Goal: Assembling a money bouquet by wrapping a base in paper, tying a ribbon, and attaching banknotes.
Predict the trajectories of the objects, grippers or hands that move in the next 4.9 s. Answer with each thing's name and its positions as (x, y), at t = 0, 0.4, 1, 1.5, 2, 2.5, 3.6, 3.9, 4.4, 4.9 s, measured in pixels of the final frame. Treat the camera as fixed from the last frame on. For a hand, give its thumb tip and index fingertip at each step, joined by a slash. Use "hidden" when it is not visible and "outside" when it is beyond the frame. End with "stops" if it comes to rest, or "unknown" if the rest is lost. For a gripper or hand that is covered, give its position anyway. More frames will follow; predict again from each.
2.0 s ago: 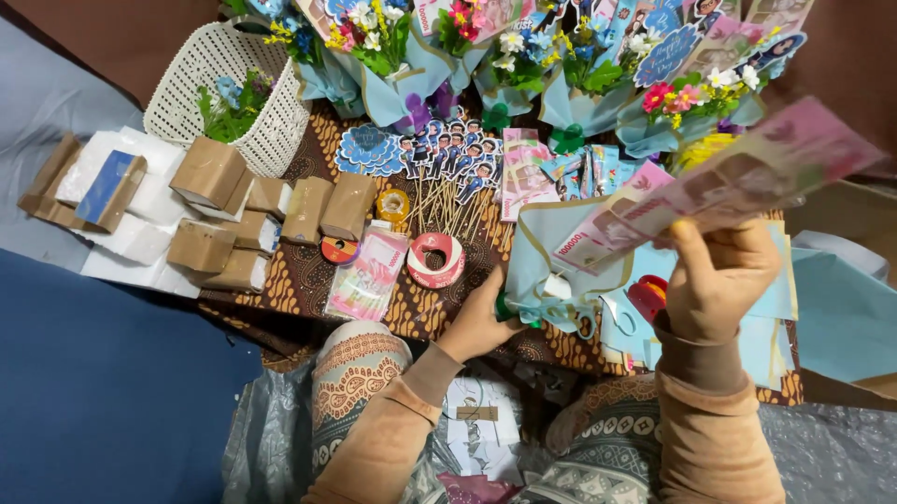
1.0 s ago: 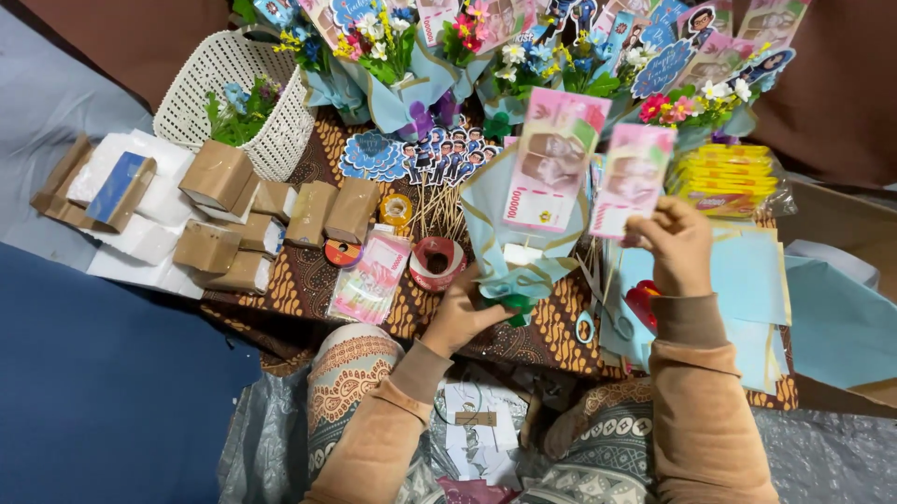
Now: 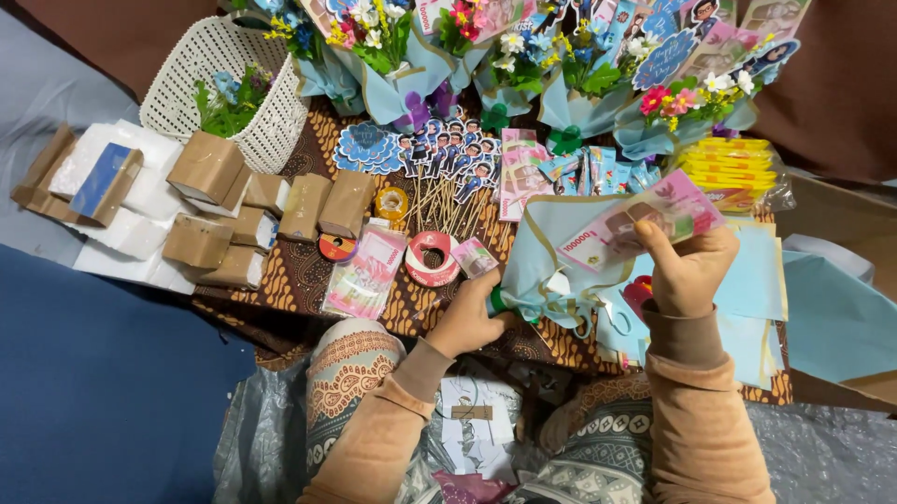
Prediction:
light blue paper-wrapped bouquet base with green ribbon: (555, 269) (562, 272) (571, 277) (558, 269) (564, 269) (561, 263) (566, 267) (567, 270) (561, 271) (561, 264)
pink banknote on a skewer: (639, 224) (647, 225) (671, 236) (650, 236) (667, 226) (802, 246) (743, 224) (736, 223) (702, 227) (703, 207)
left hand: (511, 317)/(519, 291) (513, 319)/(524, 291) (516, 321)/(533, 284) (514, 313)/(520, 271) (515, 310)/(525, 272) (535, 318)/(528, 266) (539, 323)/(537, 278) (531, 323)/(535, 282) (532, 319)/(532, 286) (532, 314)/(528, 279)
right hand: (635, 228)/(651, 224) (659, 221)/(662, 226) (693, 234)/(697, 222) (670, 241)/(673, 231) (668, 231)/(677, 226) (811, 249)/(830, 251) (742, 229)/(746, 235) (734, 227)/(735, 236) (702, 226)/(711, 229) (682, 236)/(685, 239)

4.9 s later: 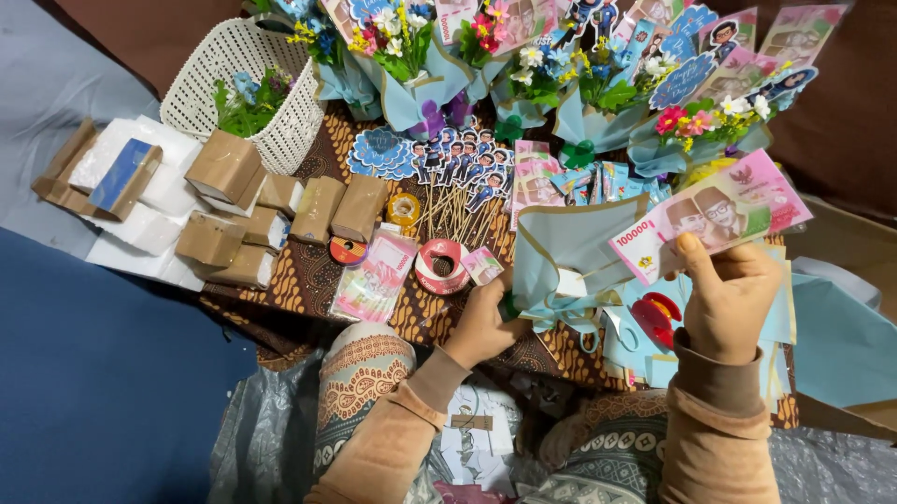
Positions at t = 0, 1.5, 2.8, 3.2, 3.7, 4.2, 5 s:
light blue paper-wrapped bouquet base with green ribbon: (566, 270) (469, 224) (522, 228) (520, 238) (538, 241) (545, 244) (533, 270)
pink banknote on a skewer: (709, 216) (577, 121) (565, 149) (582, 165) (613, 168) (634, 177) (600, 197)
pink banknote on a skewer: (484, 267) (498, 300) (469, 246) (465, 251) (451, 287) (430, 273) (455, 178)
left hand: (537, 319)/(533, 285) (476, 277)/(458, 247) (519, 296)/(501, 267) (509, 312)/(495, 276) (464, 285)/(484, 285) (452, 272)/(434, 264) (493, 210)/(481, 218)
right hand: (688, 244)/(691, 247) (535, 333)/(543, 330) (549, 273)/(564, 283) (509, 315)/(509, 292) (526, 314)/(531, 290) (555, 311)/(555, 281) (549, 333)/(543, 297)

